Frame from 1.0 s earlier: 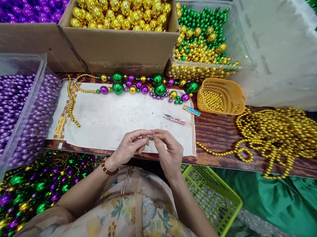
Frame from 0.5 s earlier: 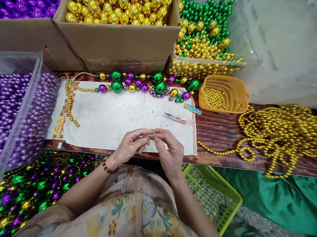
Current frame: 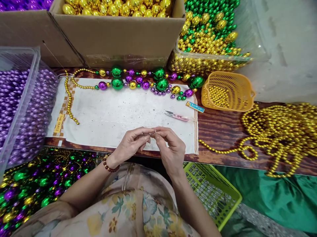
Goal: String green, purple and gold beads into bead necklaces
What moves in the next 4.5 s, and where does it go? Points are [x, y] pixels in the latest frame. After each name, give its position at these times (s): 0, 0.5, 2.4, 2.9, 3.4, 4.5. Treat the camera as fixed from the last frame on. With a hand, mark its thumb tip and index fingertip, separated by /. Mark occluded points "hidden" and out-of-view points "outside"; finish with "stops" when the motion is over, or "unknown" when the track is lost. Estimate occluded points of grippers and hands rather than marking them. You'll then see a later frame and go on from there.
long beading needle: [153, 133] [153, 134] hidden hidden [203, 134] [200, 129]
strand of small gold beads: [69, 103] [69, 103] [69, 103] [85, 106] [88, 96] [117, 122]
left hand: [150, 137]/[155, 132] [150, 137]/[156, 133] [154, 142]/[158, 141] [64, 60]/[58, 54] [40, 88]/[47, 89] [113, 99]/[114, 93]
right hand: [156, 134]/[152, 138] [156, 135]/[152, 139] [160, 143]/[154, 136] unknown

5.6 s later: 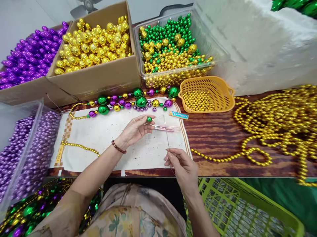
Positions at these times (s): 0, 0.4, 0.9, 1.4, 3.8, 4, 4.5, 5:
long beading needle: [167, 138] [157, 142] [160, 142] [160, 145] [130, 132] [128, 130] [129, 129] [136, 128]
small green bead: [149, 120] [145, 124] [149, 124] [165, 158] [133, 142] [131, 141] [132, 140] [139, 141]
large purple bead: hidden hidden hidden hidden hidden hidden [15, 43] [124, 116]
left hand: [149, 117]/[154, 117] [145, 120]/[148, 120] [149, 122]/[153, 122] [162, 118]/[162, 116] [67, 72]/[56, 72] [67, 71]/[55, 74] [24, 43]/[12, 41] [125, 120]/[127, 116]
right hand: [169, 154]/[167, 152] [167, 161]/[162, 159] [168, 162]/[163, 160] [167, 164]/[163, 163] [131, 144]/[132, 146] [130, 143]/[132, 145] [130, 142]/[132, 143] [138, 145]/[139, 145]

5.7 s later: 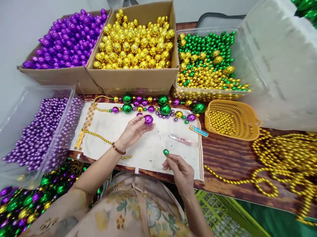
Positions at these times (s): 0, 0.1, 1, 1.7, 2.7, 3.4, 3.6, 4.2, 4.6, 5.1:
long beading needle: [160, 138] [160, 142] [165, 146] [176, 130] [187, 140] [187, 140] [187, 142] [174, 137] [166, 136] [165, 131]
small green bead: [166, 152] [166, 156] [166, 154] [171, 152] [186, 159] [188, 159] [187, 159] [179, 157] [174, 160] [165, 150]
large purple bead: [149, 120] [148, 120] [161, 131] [172, 143] [186, 150] [187, 151] [187, 151] [177, 147] [170, 149] [164, 141]
small gold bead: hidden hidden hidden hidden hidden hidden hidden [172, 119] [160, 121] [164, 133]
left hand: [146, 119]/[148, 117] [146, 118]/[147, 117] [161, 134]/[161, 124] [177, 149]/[175, 139] [178, 123]/[182, 121] [202, 75]/[206, 76] [203, 79]/[208, 79] [170, 117]/[172, 119] [159, 119]/[164, 119] [168, 130]/[170, 132]
right hand: [167, 159]/[165, 157] [168, 163]/[165, 162] [166, 159]/[163, 159] [168, 154]/[167, 155] [186, 162]/[182, 163] [189, 162]/[183, 165] [188, 163]/[183, 165] [180, 161]/[178, 166] [175, 164]/[174, 169] [163, 153]/[162, 158]

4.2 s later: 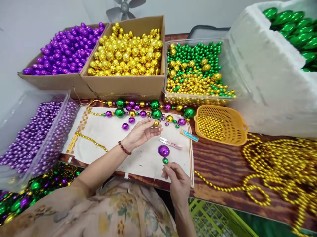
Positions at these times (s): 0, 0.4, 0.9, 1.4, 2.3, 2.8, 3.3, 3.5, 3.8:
long beading needle: [161, 140] [153, 140] [151, 134] [166, 153] [229, 159] hidden hidden hidden [191, 164]
strand of small gold beads: [93, 140] [93, 140] [93, 140] [93, 140] [93, 140] [93, 127] [95, 123] stops
small green bead: [165, 161] [159, 163] [151, 154] [143, 157] [130, 162] hidden hidden hidden hidden
large purple bead: [164, 151] [156, 152] [151, 144] [154, 159] [138, 162] [111, 146] hidden hidden hidden
small gold bead: [157, 123] [146, 125] [151, 137] [161, 156] [146, 162] [125, 152] [111, 145] hidden hidden
left hand: [155, 121]/[157, 123] [145, 123]/[149, 123] [153, 134]/[156, 136] [168, 153]/[167, 158] [152, 160]/[150, 165] [118, 151]/[118, 152] [110, 146]/[113, 144] [123, 140]/[125, 137] [195, 121]/[197, 121]
right hand: [165, 165]/[164, 170] [160, 168]/[159, 173] [149, 156]/[149, 161] [167, 147]/[166, 148] [204, 163]/[200, 164] unknown

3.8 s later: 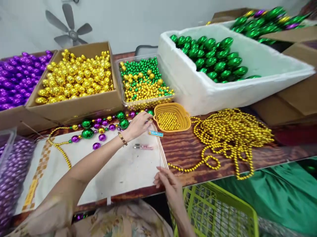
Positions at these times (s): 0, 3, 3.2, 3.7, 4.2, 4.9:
white foam box of green beads: [223, 69] hidden [250, 54] [226, 71] [229, 71] [239, 72]
large green bead: hidden hidden hidden [286, 112] [286, 112] outside

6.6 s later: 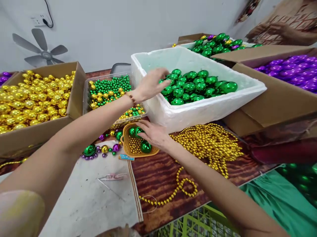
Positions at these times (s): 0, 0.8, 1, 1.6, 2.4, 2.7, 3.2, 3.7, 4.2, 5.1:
long beading needle: [115, 192] hidden hidden [110, 196] [103, 201] [78, 212] [51, 231] [50, 224] [47, 227] [48, 194]
large green bead: hidden [154, 102] [146, 113] [128, 137] stops
large green bead: hidden [166, 101] [149, 130] [53, 213] [18, 224] [16, 223] outside outside outside [51, 212]
left hand: [168, 83]/[170, 76] [171, 108]/[166, 88] [151, 140]/[149, 123] [39, 214]/[59, 201] outside/[23, 205] [26, 234]/[12, 211] outside outside outside [26, 236]/[44, 200]
right hand: [137, 134]/[134, 125] [162, 165]/[155, 162] [151, 172]/[146, 168] [121, 198]/[121, 196] [117, 204]/[121, 205] [93, 227]/[96, 226] outside outside outside outside/[61, 230]

